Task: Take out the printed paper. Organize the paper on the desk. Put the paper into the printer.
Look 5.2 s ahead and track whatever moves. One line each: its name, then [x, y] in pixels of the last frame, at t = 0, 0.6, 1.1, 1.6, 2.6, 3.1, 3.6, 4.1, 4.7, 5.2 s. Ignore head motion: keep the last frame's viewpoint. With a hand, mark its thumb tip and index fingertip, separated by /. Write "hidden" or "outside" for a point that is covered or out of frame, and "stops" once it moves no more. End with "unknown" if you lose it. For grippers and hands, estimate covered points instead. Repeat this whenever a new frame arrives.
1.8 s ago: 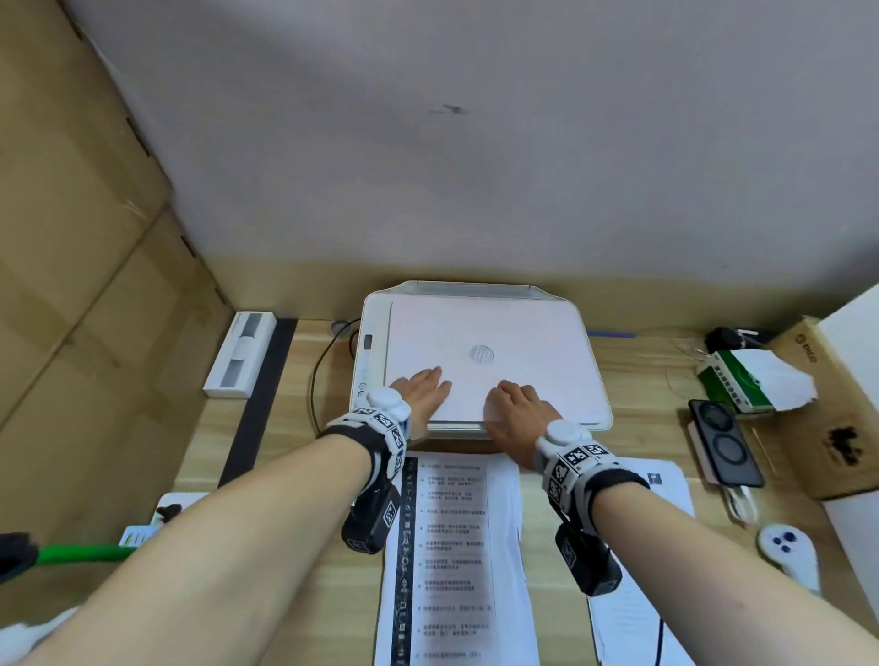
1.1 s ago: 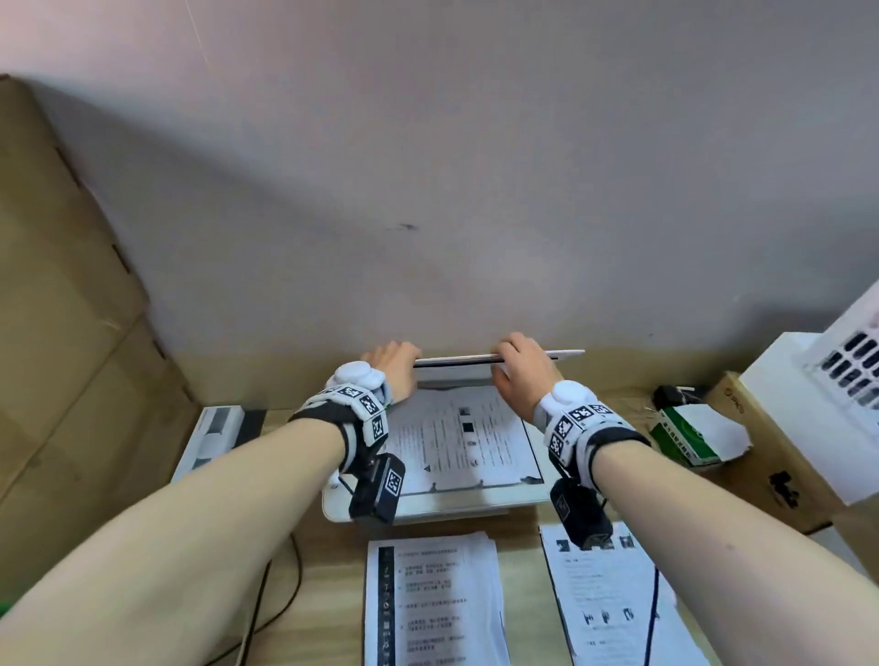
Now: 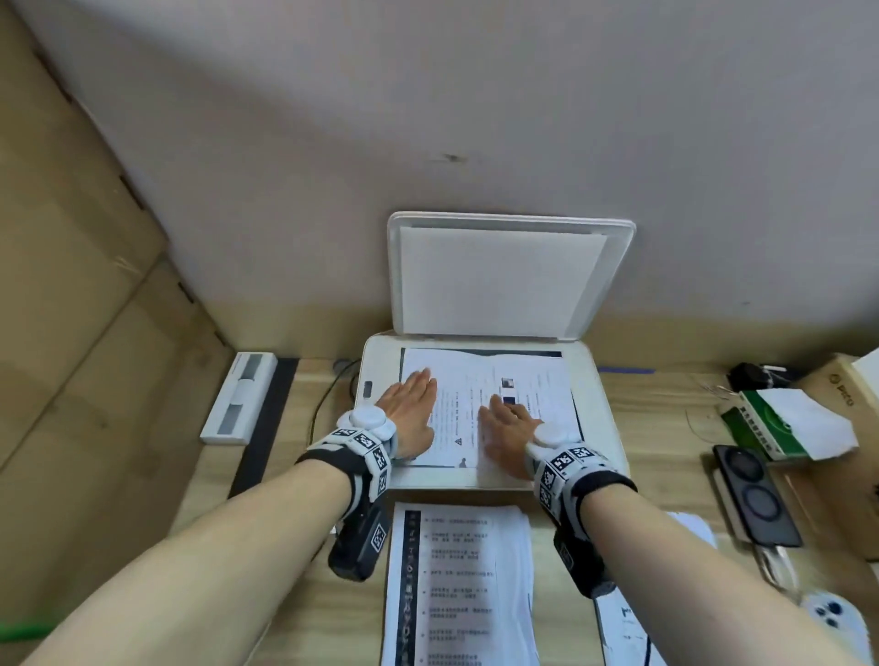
printed sheet with small pictures: [485, 408] [478, 471] [528, 514] [638, 580] [684, 643] [661, 637] stops
printed sheet with black stripe: [457, 597] [457, 597] [457, 597] [457, 597] [457, 597] [457, 597] [451, 624] [493, 572] [482, 475] [483, 429]
left hand: [424, 422]/[432, 377] [436, 508]/[464, 459] [470, 533]/[511, 509] [572, 604]/[614, 579] [501, 607]/[533, 573] [410, 637]/[437, 597] [414, 630]/[426, 614] [429, 551]/[455, 536] [421, 518]/[427, 474] [435, 459]/[433, 423]
right hand: [489, 439]/[483, 421] [482, 484]/[491, 486] [608, 514]/[613, 521] [728, 632]/[729, 640] [661, 642]/[664, 637] [513, 623]/[521, 616] [506, 633]/[510, 641] [534, 524]/[524, 531] [510, 506]/[519, 486] [515, 456]/[519, 428]

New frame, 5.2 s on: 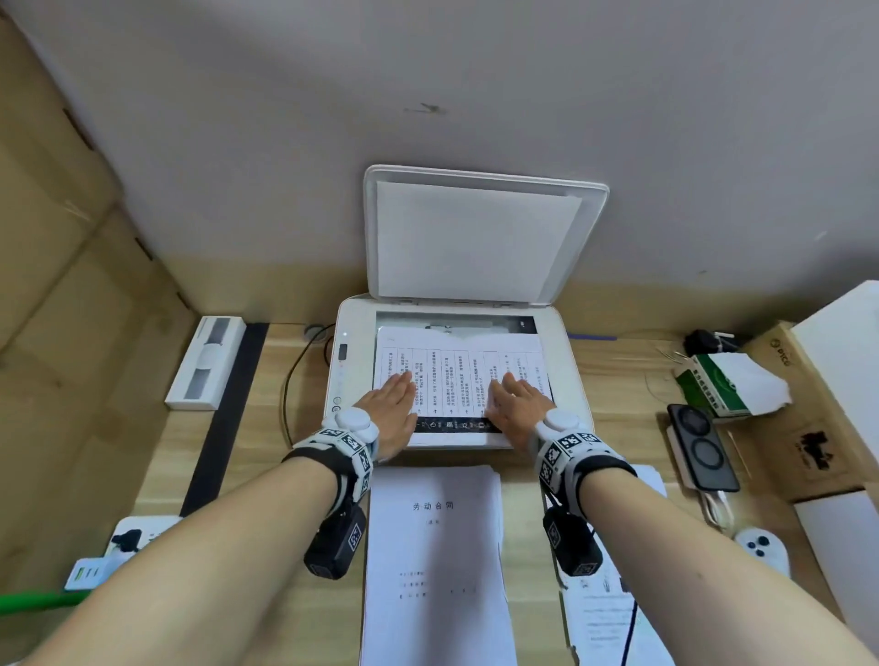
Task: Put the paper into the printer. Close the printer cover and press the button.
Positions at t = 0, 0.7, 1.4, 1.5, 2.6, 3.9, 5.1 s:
white printer cover: [477, 239] [477, 239] [477, 239] [477, 239] [470, 337] [476, 367] [476, 367]
printed sheet with black stripe: [460, 384] [459, 364] [461, 367] [462, 364] [455, 384] stops
left hand: [414, 412]/[412, 379] [429, 399]/[414, 358] [427, 400]/[411, 365] [425, 390]/[406, 373] [419, 383]/[410, 339] [340, 367]/[341, 370] [382, 395]/[386, 345]
right hand: [491, 408]/[494, 384] [482, 396]/[492, 356] [480, 400]/[490, 367] [480, 394]/[493, 366] [457, 387]/[469, 348] [392, 378]/[397, 344] [428, 402]/[427, 370]

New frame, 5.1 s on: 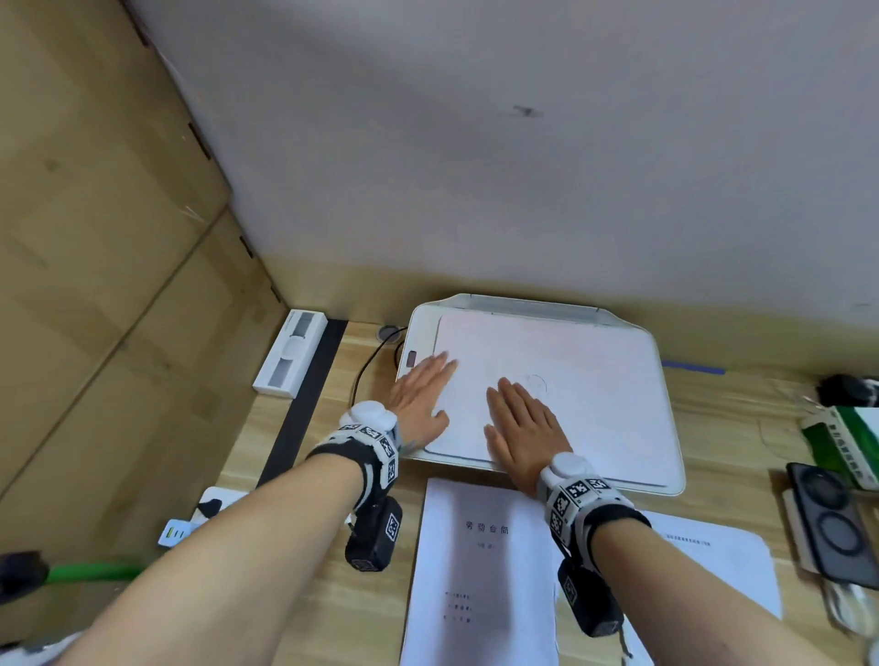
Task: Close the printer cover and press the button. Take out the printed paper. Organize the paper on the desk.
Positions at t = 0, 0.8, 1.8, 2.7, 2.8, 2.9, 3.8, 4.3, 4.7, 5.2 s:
white printer cover: [549, 393] [546, 380] [569, 260] [560, 257] stops
printed sheet with black stripe: [523, 407] [523, 407] [523, 407] [531, 446] [533, 446] [534, 440] [715, 642] outside outside outside
left hand: [444, 411]/[453, 359] [460, 440]/[493, 397] [470, 278]/[499, 203] [474, 482]/[506, 435] [478, 477]/[509, 436] [484, 472]/[514, 442] [621, 606]/[656, 615] [630, 639]/[663, 638] [590, 617]/[596, 609] [432, 596]/[448, 576]
right hand: [491, 426]/[494, 389] [553, 442]/[569, 423] [597, 274]/[631, 200] [546, 454]/[551, 465] [548, 463]/[552, 470] [560, 476]/[565, 479] [783, 662]/outside outside outside [543, 613]/[538, 596]

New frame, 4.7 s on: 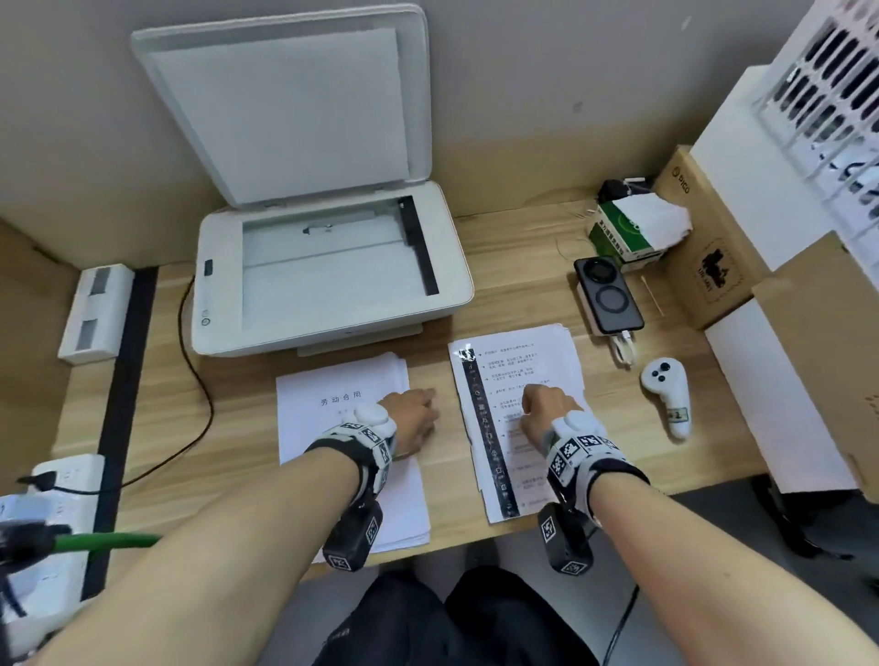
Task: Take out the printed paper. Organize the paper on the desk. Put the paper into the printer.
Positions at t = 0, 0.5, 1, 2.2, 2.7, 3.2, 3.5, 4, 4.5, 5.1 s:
white title page sheet: [350, 453] [350, 453] [343, 453] [333, 452] [336, 453] [339, 458] [343, 448] [303, 347] [309, 272] [314, 236]
left hand: [423, 424]/[433, 419] [293, 467]/[311, 448] [302, 458]/[315, 436] [292, 440]/[290, 443] [292, 453]/[301, 448] [286, 449]/[300, 439] [284, 411]/[318, 394] [285, 359]/[291, 318] [293, 292]/[280, 265] [300, 266]/[281, 237]
right hand: [536, 417]/[531, 415] [398, 443]/[395, 433] [398, 443]/[409, 429] [401, 432]/[403, 444] [392, 446]/[405, 451] [410, 448]/[416, 450] [391, 418]/[401, 417] [359, 305]/[343, 282] [355, 277]/[364, 243] [353, 247]/[363, 217]

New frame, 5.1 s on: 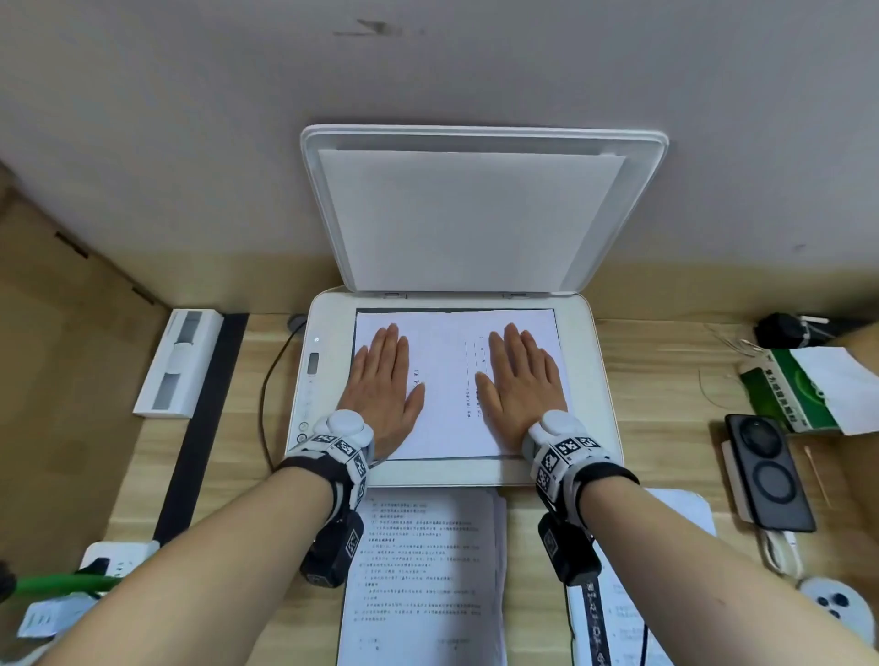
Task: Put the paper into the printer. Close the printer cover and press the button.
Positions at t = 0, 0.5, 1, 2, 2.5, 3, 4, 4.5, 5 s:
white printer cover: [475, 214] [475, 214] [475, 214] [486, 260] [471, 348] [476, 384] [465, 389] stops
white title page sheet: [457, 382] [456, 384] [455, 384] [437, 457] stops
left hand: [418, 383]/[400, 339] [418, 384]/[401, 339] [417, 386]/[400, 341] [367, 245]/[373, 183] [399, 414]/[395, 363] [362, 440]/[352, 389] [304, 385]/[309, 389] [302, 386]/[318, 401] [323, 379]/[315, 346]
right hand: [484, 373]/[498, 333] [484, 376]/[498, 335] [484, 377]/[496, 336] [509, 263]/[517, 172] [453, 425]/[467, 383] [423, 417]/[430, 377] [374, 402]/[384, 352] [373, 403]/[382, 355] [399, 426]/[406, 377]

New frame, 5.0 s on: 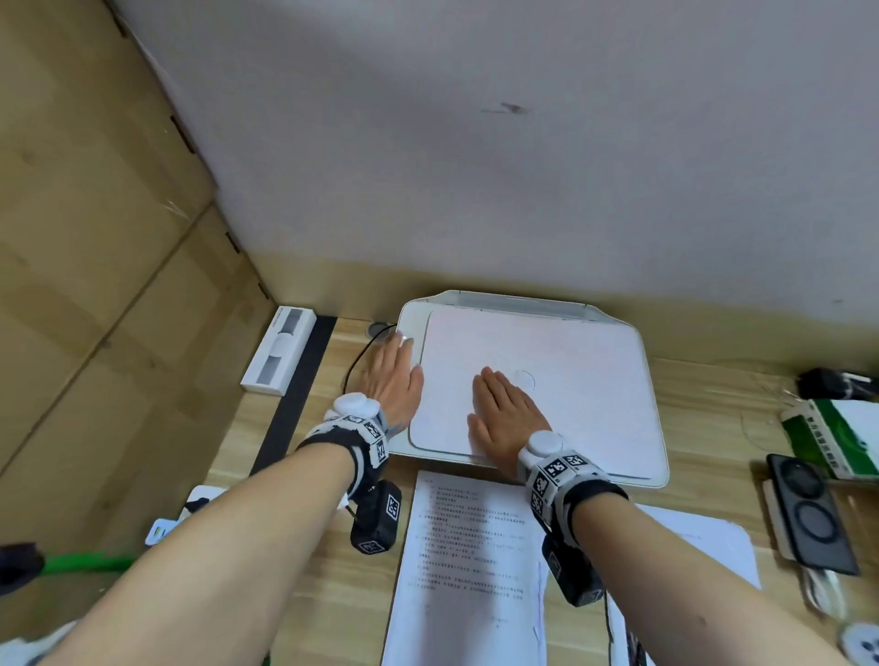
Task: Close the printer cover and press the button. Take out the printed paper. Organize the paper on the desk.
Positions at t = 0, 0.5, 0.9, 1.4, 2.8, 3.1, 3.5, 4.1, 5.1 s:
white printer cover: [533, 387] [533, 387] [538, 380] [566, 287] [547, 242] stops
white title page sheet: [524, 421] [524, 421] [524, 421] [524, 421] [521, 438] [545, 458] [651, 554] [703, 644] [699, 649]
left hand: [417, 364]/[411, 338] [436, 452]/[474, 402] [447, 424]/[470, 388] [455, 278]/[486, 242] [480, 465]/[503, 424] [495, 489]/[527, 454] [585, 567]/[622, 555] [616, 635]/[664, 637] [427, 586]/[454, 556]
right hand: [473, 413]/[480, 375] [527, 462]/[530, 424] [555, 439]/[561, 416] [603, 273]/[608, 273] [538, 479]/[542, 465] [593, 497]/[598, 488] [711, 545]/[714, 540] outside [529, 591]/[537, 585]

